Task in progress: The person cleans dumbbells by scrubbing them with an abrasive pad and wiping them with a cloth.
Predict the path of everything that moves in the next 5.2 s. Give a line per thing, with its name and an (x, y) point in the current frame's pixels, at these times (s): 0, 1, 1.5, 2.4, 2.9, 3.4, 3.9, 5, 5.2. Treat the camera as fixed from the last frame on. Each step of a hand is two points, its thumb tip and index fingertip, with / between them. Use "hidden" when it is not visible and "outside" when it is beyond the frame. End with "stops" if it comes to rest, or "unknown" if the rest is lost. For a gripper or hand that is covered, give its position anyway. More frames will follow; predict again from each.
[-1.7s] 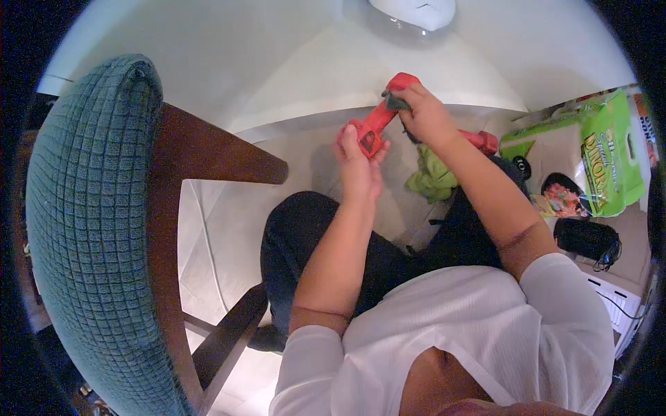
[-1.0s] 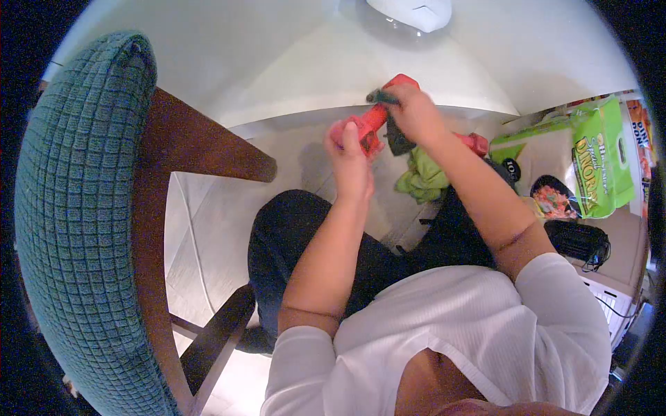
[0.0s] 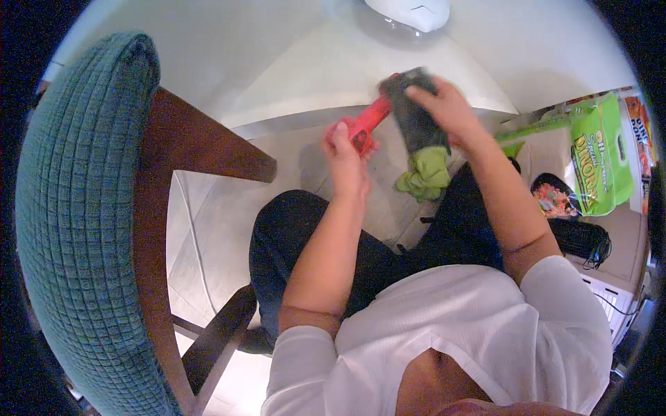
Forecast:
red dumbbell: (374, 114) (376, 113) (377, 113) (374, 115) (379, 115) (379, 115) (378, 114) (407, 122) (410, 124)
dark green scouring pad: (415, 107) (400, 122) (400, 129) (396, 131) (402, 131) (399, 131) (402, 100) (420, 132) (424, 134)
left hand: (340, 124)/(342, 124) (341, 126)/(348, 126) (341, 128)/(350, 126) (338, 128)/(348, 127) (352, 123)/(350, 122) (346, 126)/(349, 127) (342, 127)/(351, 126) (402, 151)/(391, 116) (410, 160)/(409, 127)
right hand: (410, 94)/(412, 85) (398, 107)/(395, 95) (390, 108)/(392, 98) (389, 109)/(393, 102) (392, 106)/(394, 97) (389, 110)/(391, 104) (404, 113)/(396, 98) (421, 98)/(413, 100) (428, 96)/(421, 98)

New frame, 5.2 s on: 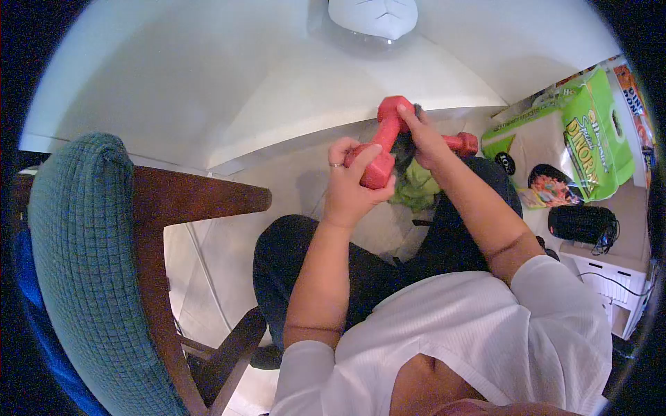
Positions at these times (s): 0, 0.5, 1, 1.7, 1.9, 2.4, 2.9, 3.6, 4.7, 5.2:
red dumbbell: (385, 138) (365, 129) (372, 128) (351, 130) (350, 132) (354, 131) (353, 131) (354, 132) (361, 136) (366, 137)
dark green scouring pad: (404, 144) (406, 147) (367, 183) (355, 129) (366, 117) (355, 144) (370, 127) (359, 146) (358, 114) (362, 119)
left hand: (387, 177)/(378, 148) (370, 167)/(346, 136) (337, 153)/(322, 140) (325, 148)/(329, 144) (330, 149)/(330, 145) (334, 151)/(328, 146) (337, 148)/(328, 145) (338, 151)/(329, 151) (359, 155)/(327, 150) (368, 162)/(329, 148)
right hand: (402, 105)/(398, 106) (393, 120)/(388, 126) (363, 125)/(348, 135) (370, 142)/(359, 128) (378, 135)/(361, 118) (370, 145)/(360, 129) (376, 140)/(366, 121) (376, 150)/(359, 131) (378, 120)/(368, 110) (375, 126)/(370, 118)

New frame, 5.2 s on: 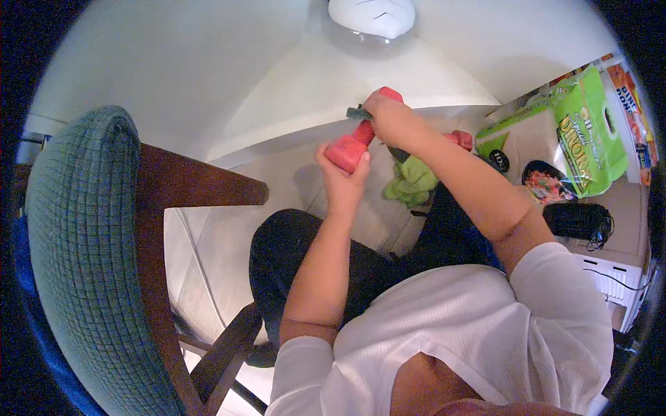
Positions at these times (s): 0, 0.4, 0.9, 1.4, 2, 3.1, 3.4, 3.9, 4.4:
red dumbbell: (364, 131) (365, 128) (365, 128) (365, 128) (365, 129) (354, 122) (374, 127) (408, 142) (369, 118)
dark green scouring pad: (360, 114) (384, 115) (382, 117) (363, 123) (388, 128) (371, 163) (411, 146) (420, 166) (381, 143)
left hand: (366, 155)/(328, 142) (365, 152)/(330, 142) (367, 152)/(328, 140) (367, 154)/(329, 141) (369, 154)/(330, 141) (330, 140)/(334, 140) (375, 158)/(340, 133) (396, 196)/(414, 166) (374, 148)/(335, 136)
right hand: (373, 121)/(368, 113) (374, 115)/(374, 109) (381, 116)/(375, 109) (376, 130)/(368, 121) (382, 117)/(371, 110) (368, 158)/(354, 142) (403, 131)/(398, 136) (411, 130)/(399, 138) (379, 104)/(365, 113)

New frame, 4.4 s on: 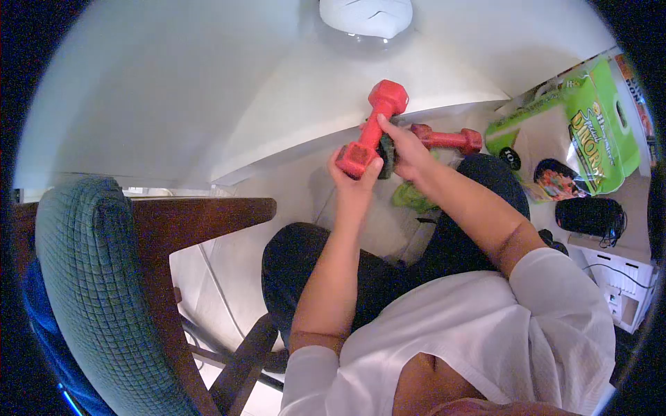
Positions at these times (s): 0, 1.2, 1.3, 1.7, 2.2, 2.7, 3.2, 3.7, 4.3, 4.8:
dark green scouring pad: (386, 154) (367, 109) (363, 119) (369, 112) (371, 111) (369, 110) (373, 107) (379, 113) (386, 124) (387, 129)
left hand: (379, 162)/(339, 149) (362, 156)/(336, 151) (362, 156)/(334, 152) (365, 155)/(338, 151) (363, 154)/(338, 151) (365, 156)/(341, 152) (372, 158)/(339, 152) (376, 160)/(342, 152) (390, 170)/(350, 152) (391, 174)/(353, 154)
right hand: (382, 113)/(368, 122) (390, 114)/(375, 102) (383, 134)/(370, 120) (389, 112)/(377, 104) (387, 115)/(373, 104) (387, 114)/(374, 107) (388, 116)/(377, 105) (391, 115)/(376, 108) (401, 136)/(389, 123) (403, 142)/(389, 129)

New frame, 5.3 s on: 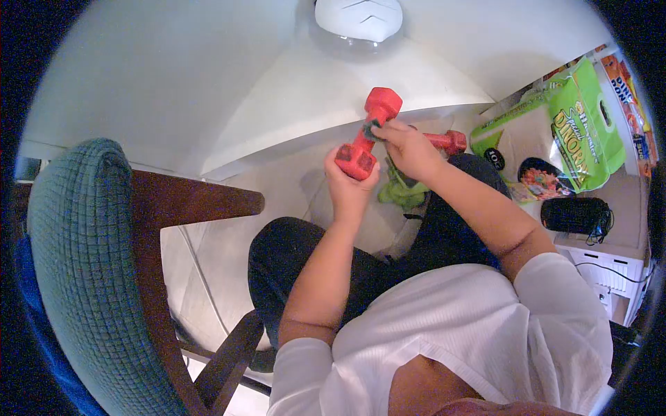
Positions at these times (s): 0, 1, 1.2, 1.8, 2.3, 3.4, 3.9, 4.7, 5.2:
red dumbbell: (368, 133) (379, 137) (377, 137) (380, 135) (367, 128) (346, 124) stops
dark green scouring pad: (375, 132) (372, 142) (372, 122) (389, 153) (398, 125) (364, 91) (341, 133) (346, 116) (363, 99)
left hand: (377, 165)/(339, 148) (383, 171)/(354, 147) (382, 172)/(353, 147) (384, 173)/(356, 149) (374, 159)/(338, 146) (324, 145)/(328, 145) (315, 145)/(331, 144) stops
right hand: (389, 142)/(376, 129) (387, 139)/(374, 132) (387, 127)/(377, 122) (387, 147)/(372, 141) (385, 108)/(372, 97) (374, 104)/(358, 82) (355, 151)/(336, 134) (364, 131)/(344, 112) (355, 103)/(353, 74)

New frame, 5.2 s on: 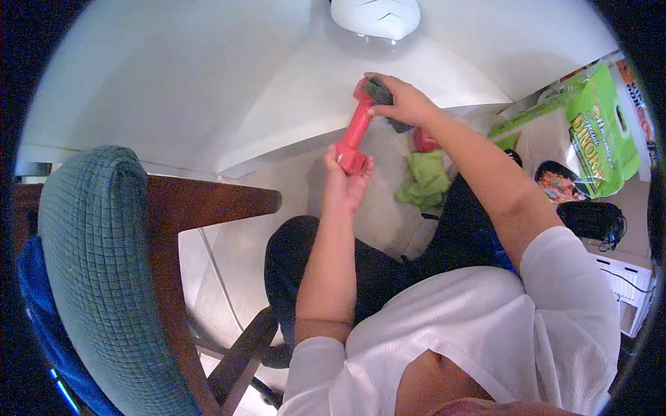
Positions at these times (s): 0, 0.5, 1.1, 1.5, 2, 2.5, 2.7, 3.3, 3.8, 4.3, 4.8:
red dumbbell: (359, 125) (347, 117) (351, 117) (349, 119) (349, 119) (349, 120) (347, 119) (349, 121) (348, 122) (346, 120) (342, 121)
dark green scouring pad: (382, 99) (365, 76) (345, 124) (346, 115) (344, 116) (341, 114) (347, 131) (341, 132) (355, 116) (380, 158) (345, 140)
left hand: (329, 144)/(351, 147) (355, 146)/(327, 142) (357, 144)/(346, 142) (359, 148)/(336, 143) (358, 146)/(331, 144) (357, 149)/(334, 143) (351, 147)/(335, 142) (322, 146)/(337, 143) (318, 144)/(337, 143) (314, 144)/(336, 145) (312, 148)/(340, 145)
right hand: (374, 103)/(371, 73) (358, 81)/(358, 54) (362, 144)/(347, 131) (363, 126)/(347, 114) (362, 132)/(348, 118) (359, 126)/(347, 116) (366, 147)/(353, 136) (358, 150)/(342, 139) (374, 129)/(355, 115) (395, 156)/(375, 146) (358, 153)/(340, 138)

